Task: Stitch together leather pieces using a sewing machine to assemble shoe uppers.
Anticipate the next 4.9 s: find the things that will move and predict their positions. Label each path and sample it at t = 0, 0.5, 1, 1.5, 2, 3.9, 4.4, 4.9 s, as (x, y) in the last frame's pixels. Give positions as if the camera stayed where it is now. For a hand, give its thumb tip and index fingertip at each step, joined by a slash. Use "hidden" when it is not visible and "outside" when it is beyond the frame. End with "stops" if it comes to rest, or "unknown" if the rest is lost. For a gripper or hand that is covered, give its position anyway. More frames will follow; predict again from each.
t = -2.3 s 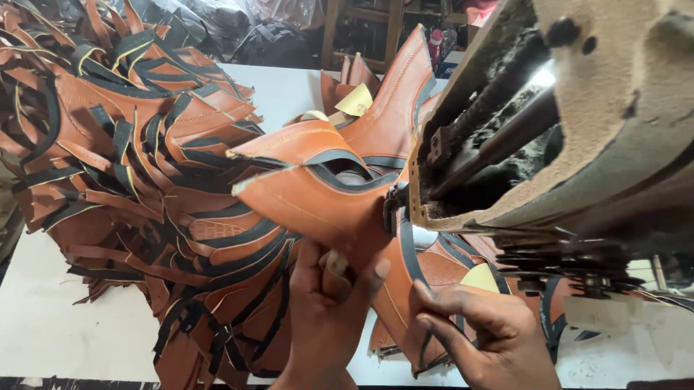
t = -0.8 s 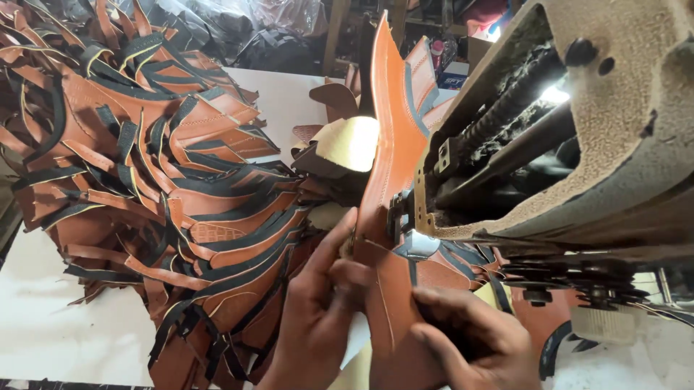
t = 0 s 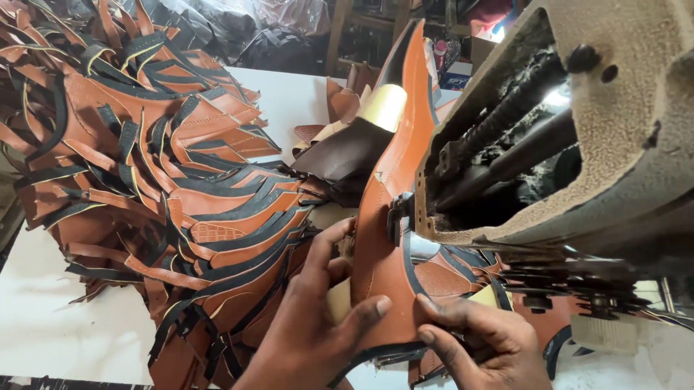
brown leather shoe upper with black trim: (382, 271) (384, 238) (381, 197) (364, 192) (361, 240) (394, 203) (387, 184) (379, 96)
brown leather shoe upper with black trim: hidden hidden hidden hidden hidden hidden (395, 313) (386, 274)
left hand: (387, 298)/(357, 221) (380, 262)/(383, 208) (380, 207)/(383, 171) (368, 214)/(371, 182) (377, 267)/(361, 241) (382, 231)/(379, 200) (385, 266)/(368, 202) (384, 289)/(369, 211)
right hand: (428, 330)/(423, 301) (420, 301)/(415, 285) (416, 288)/(405, 260) (456, 289)/(413, 234) (403, 325)/(408, 283) unknown

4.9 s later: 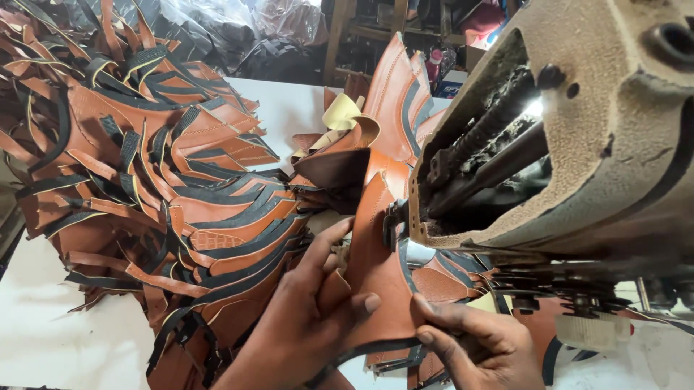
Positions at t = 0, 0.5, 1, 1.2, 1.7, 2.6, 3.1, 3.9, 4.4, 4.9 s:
brown leather shoe upper with black trim: (380, 282) (376, 230) (368, 206) (347, 213) (345, 253) (371, 200) (391, 156) (406, 149) stops
stack of brown leather pieces: (291, 321) (291, 321) (291, 321) (291, 321) (291, 321) (291, 321) (291, 321) (265, 370) (199, 389) (171, 386)
left hand: (376, 298)/(359, 221) (365, 235)/(375, 195) (360, 197)/(357, 156) (342, 225)/(341, 196) (356, 290)/(341, 263) (373, 302)/(342, 244) (367, 251)/(362, 195) outside/(253, 356) (221, 383)/(219, 344) (171, 371)/(120, 348)
right hand: (425, 336)/(420, 308) (405, 301)/(400, 278) (425, 283)/(403, 246) (449, 292)/(408, 243) (391, 336)/(399, 289) (401, 302)/(400, 280) (415, 313)/(409, 294) outside/(309, 336) outside/(289, 316) outside/(269, 322)

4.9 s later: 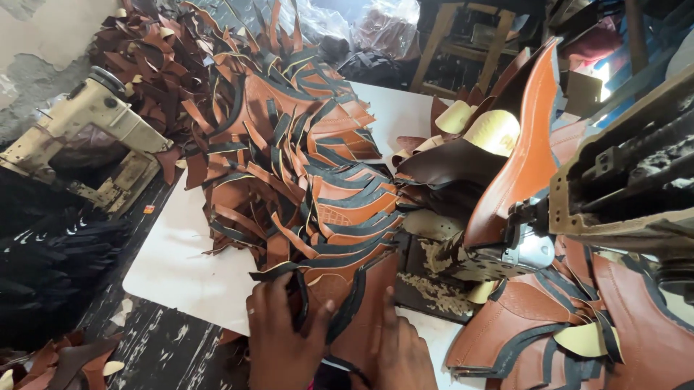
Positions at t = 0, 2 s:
stack of brown leather pieces: (349, 309) (677, 279)
left hand: (329, 304)/(291, 274) outside
right hand: (353, 380)/(394, 291) outside

